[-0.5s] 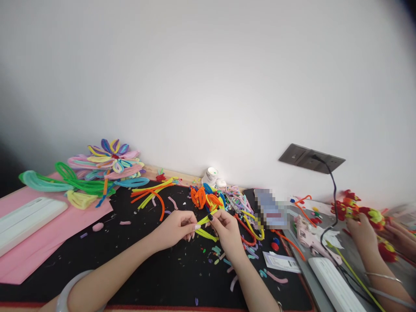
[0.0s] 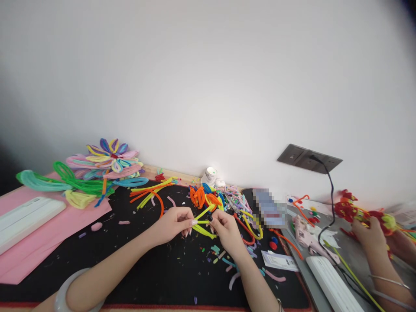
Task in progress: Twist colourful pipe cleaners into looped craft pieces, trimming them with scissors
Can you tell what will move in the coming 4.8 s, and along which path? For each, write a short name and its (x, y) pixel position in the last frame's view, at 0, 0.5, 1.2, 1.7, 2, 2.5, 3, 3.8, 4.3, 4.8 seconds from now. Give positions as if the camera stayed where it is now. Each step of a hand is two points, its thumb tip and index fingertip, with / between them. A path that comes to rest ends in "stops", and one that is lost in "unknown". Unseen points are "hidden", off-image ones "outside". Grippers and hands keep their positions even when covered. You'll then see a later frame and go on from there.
neon yellow looped pipe cleaner: (203, 222) (203, 228) (202, 217) (203, 219) (203, 227) (203, 223) (191, 234) (200, 226) (198, 231) (199, 230)
left hand: (197, 221)/(190, 227) (199, 226)/(191, 231) (202, 220)/(193, 227) (200, 225)/(192, 229) (200, 232)/(192, 236) (198, 226)/(191, 231) (199, 223)/(199, 240) (198, 227)/(190, 241) (192, 231)/(190, 237) (196, 232)/(191, 239)
right hand: (211, 217)/(214, 229) (213, 213)/(215, 223) (208, 215)/(210, 223) (206, 217)/(205, 221) (206, 219)/(205, 222) (211, 215)/(212, 216) (201, 222)/(203, 228) (207, 215)/(206, 228) (203, 224)/(207, 236) (204, 225)/(210, 234)

